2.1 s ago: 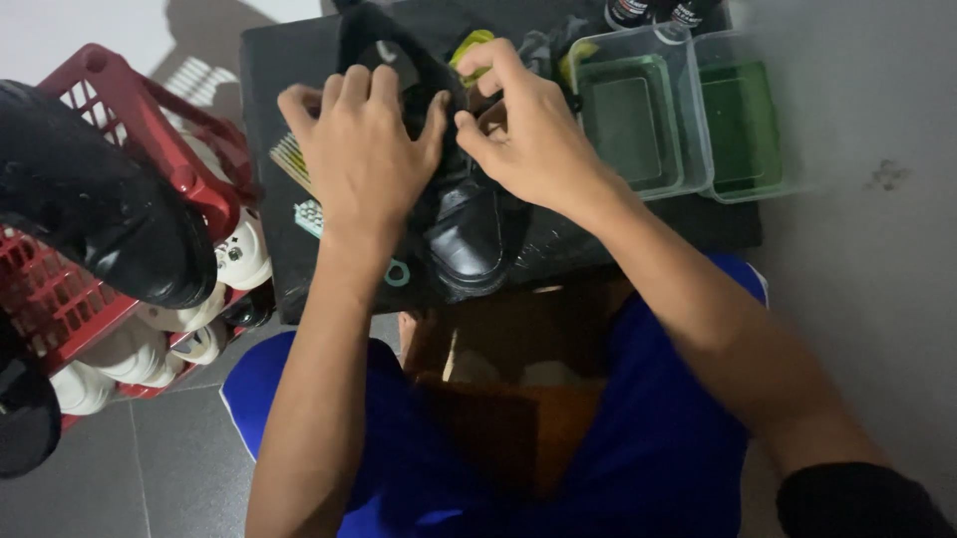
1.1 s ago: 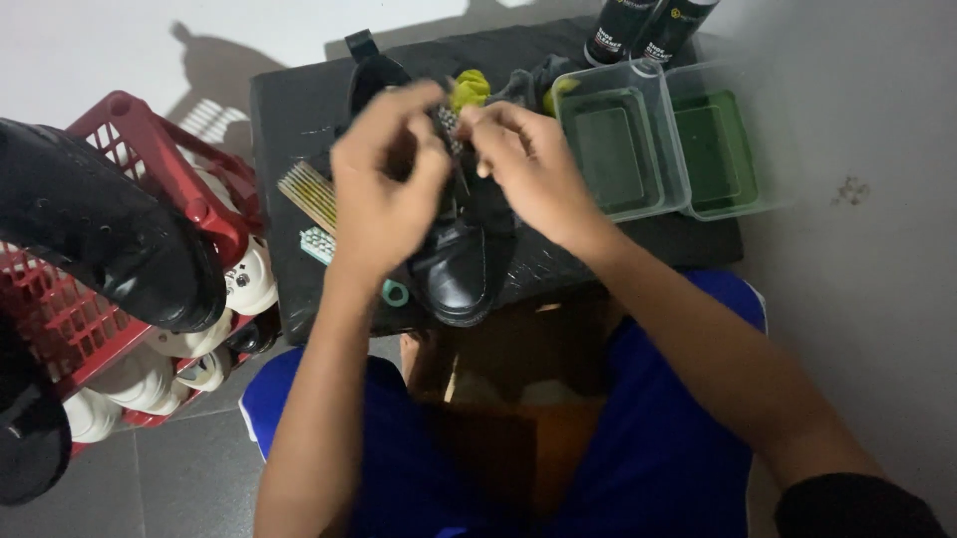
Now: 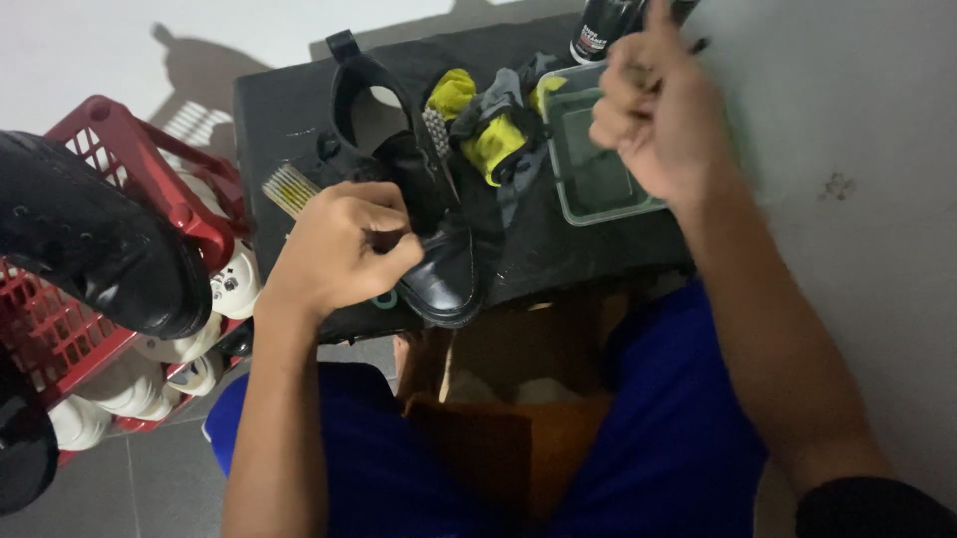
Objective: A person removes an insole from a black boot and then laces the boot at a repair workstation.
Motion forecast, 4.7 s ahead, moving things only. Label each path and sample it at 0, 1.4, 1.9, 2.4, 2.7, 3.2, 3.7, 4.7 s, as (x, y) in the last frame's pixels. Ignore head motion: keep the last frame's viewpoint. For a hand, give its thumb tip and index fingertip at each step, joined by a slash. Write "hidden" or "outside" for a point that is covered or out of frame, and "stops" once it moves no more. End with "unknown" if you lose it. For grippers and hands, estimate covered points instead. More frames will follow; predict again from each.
black leather boot: (419, 197) (412, 220) (413, 221) (413, 220) (412, 222) (411, 222) (409, 210) (411, 209)
black shoelace: (417, 236) (436, 206) (439, 206) (440, 205) (437, 205) (436, 204) (392, 192) (368, 181)
left hand: (405, 238)/(378, 256) (439, 216)/(428, 203) (435, 212)/(429, 206) (433, 210)/(431, 204) (433, 212)/(429, 205) (435, 209)/(424, 209) (361, 159)/(365, 170) (311, 115)/(308, 106)
right hand: (637, 23)/(647, 83) (456, 200)/(443, 198) (456, 194)/(446, 195) (452, 194)/(443, 193) (458, 194)/(439, 192) (447, 198)/(441, 185) (469, 193)/(409, 158) (478, 187)/(431, 165)

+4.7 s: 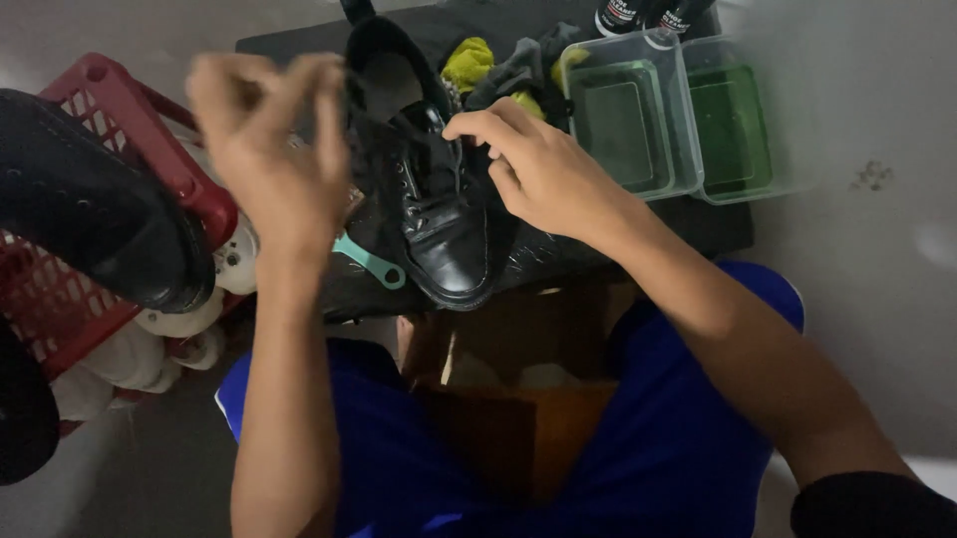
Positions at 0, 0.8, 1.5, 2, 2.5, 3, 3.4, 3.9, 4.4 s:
black shoelace: (386, 149) (411, 156) (427, 165) (407, 151) (437, 166) (438, 173) (434, 162) (378, 150) (365, 144)
left hand: (327, 74)/(325, 64) (401, 147)/(397, 108) (427, 150)/(426, 142) (385, 117)/(348, 129) (380, 167)/(357, 151) (378, 145)/(351, 136) (365, 108)/(361, 128) (316, 81)/(297, 74) (309, 88)/(299, 82)
right hand: (499, 162)/(451, 136) (479, 162)/(445, 146) (469, 166)/(441, 143) (440, 189)/(440, 157) (454, 151)/(456, 157) (459, 159)/(450, 152) (458, 128)/(456, 124) (457, 117)/(446, 116) (457, 122)/(455, 124)

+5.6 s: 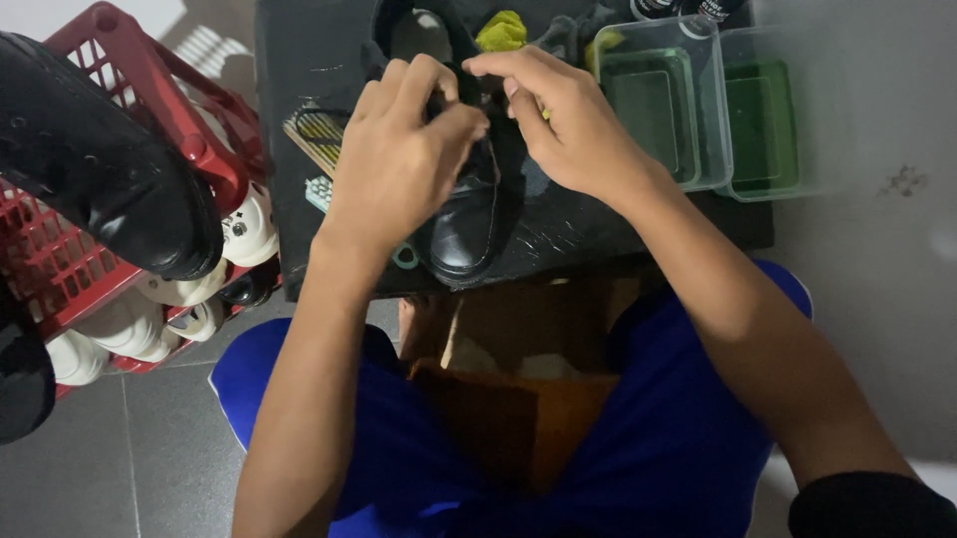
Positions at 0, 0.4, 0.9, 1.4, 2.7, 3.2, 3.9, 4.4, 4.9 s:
black shoelace: (478, 146) (436, 117) (428, 120) (464, 129) (497, 108) (530, 118) (498, 64) (525, 78) (548, 80)
left hand: (479, 120)/(472, 112) (415, 87)/(413, 76) (394, 60)/(370, 120) (390, 42)/(389, 51) (381, 89)/(385, 59) (417, 140)/(420, 125) (408, 133)/(406, 138) (391, 107)/(362, 102) (412, 119)/(377, 100)
right hand: (512, 92)/(471, 68) (517, 90)/(478, 74) (476, 109)/(468, 83) (479, 113)/(480, 115) (517, 141)/(525, 158) (606, 114)/(613, 112) (600, 72)/(559, 74) (580, 61)/(536, 55) (610, 75)/(620, 67)

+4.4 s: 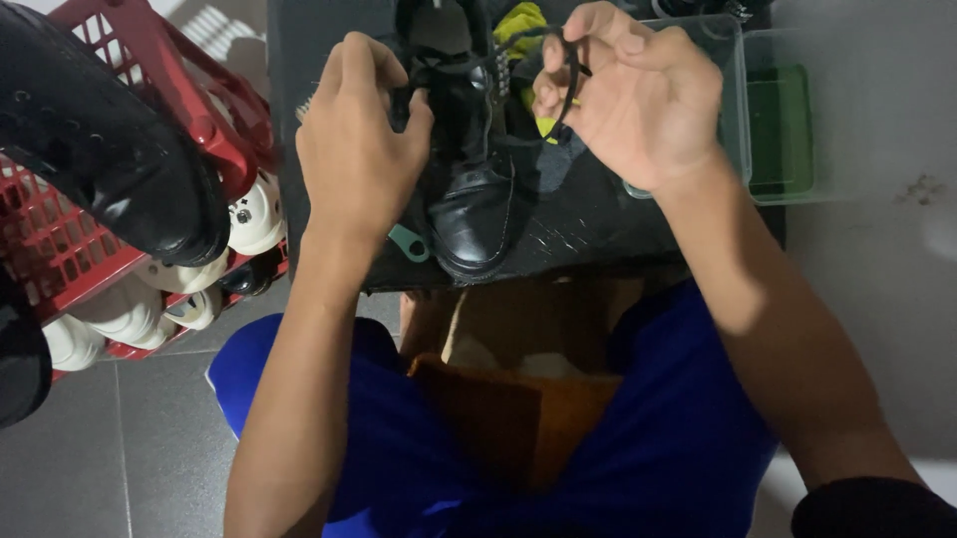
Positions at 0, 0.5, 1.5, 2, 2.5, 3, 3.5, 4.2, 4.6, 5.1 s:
black shoelace: (565, 67) (596, 68) (467, 126) (538, 122) (522, 132) (497, 203) (508, 201) (474, 135) (479, 120) (443, 163)
left hand: (418, 93)/(390, 86) (438, 106)/(405, 85) (460, 104)/(467, 116) (474, 94)/(467, 59) (440, 148)/(422, 172) (437, 179)/(398, 209) (437, 162)/(418, 181) (434, 129)/(405, 139) (413, 127)/(387, 143) (409, 123)/(378, 145)
right hand: (625, 51)/(579, 43) (661, 65)/(675, 57) (553, 255)/(511, 248) (542, 160)/(532, 161) (626, 57)/(622, 94) (512, 257)/(532, 267) (507, 183)/(523, 185) (494, 122)/(498, 120) (508, 86)/(514, 74) (452, 192)/(454, 148)

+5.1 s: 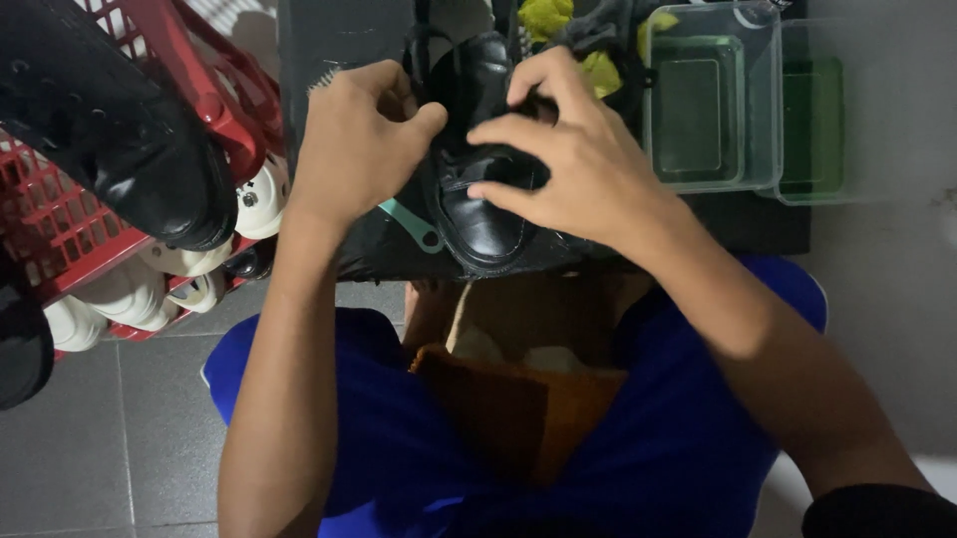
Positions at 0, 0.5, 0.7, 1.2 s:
black shoelace: (468, 152) (473, 124) (478, 124) (517, 79)
left hand: (431, 108)/(399, 131) (448, 111)/(423, 127) (466, 167)/(434, 149) (467, 166)/(438, 148)
right hand: (476, 183)/(480, 136) (490, 102)/(506, 100) (490, 106)/(502, 101) (568, 29)/(560, 54)

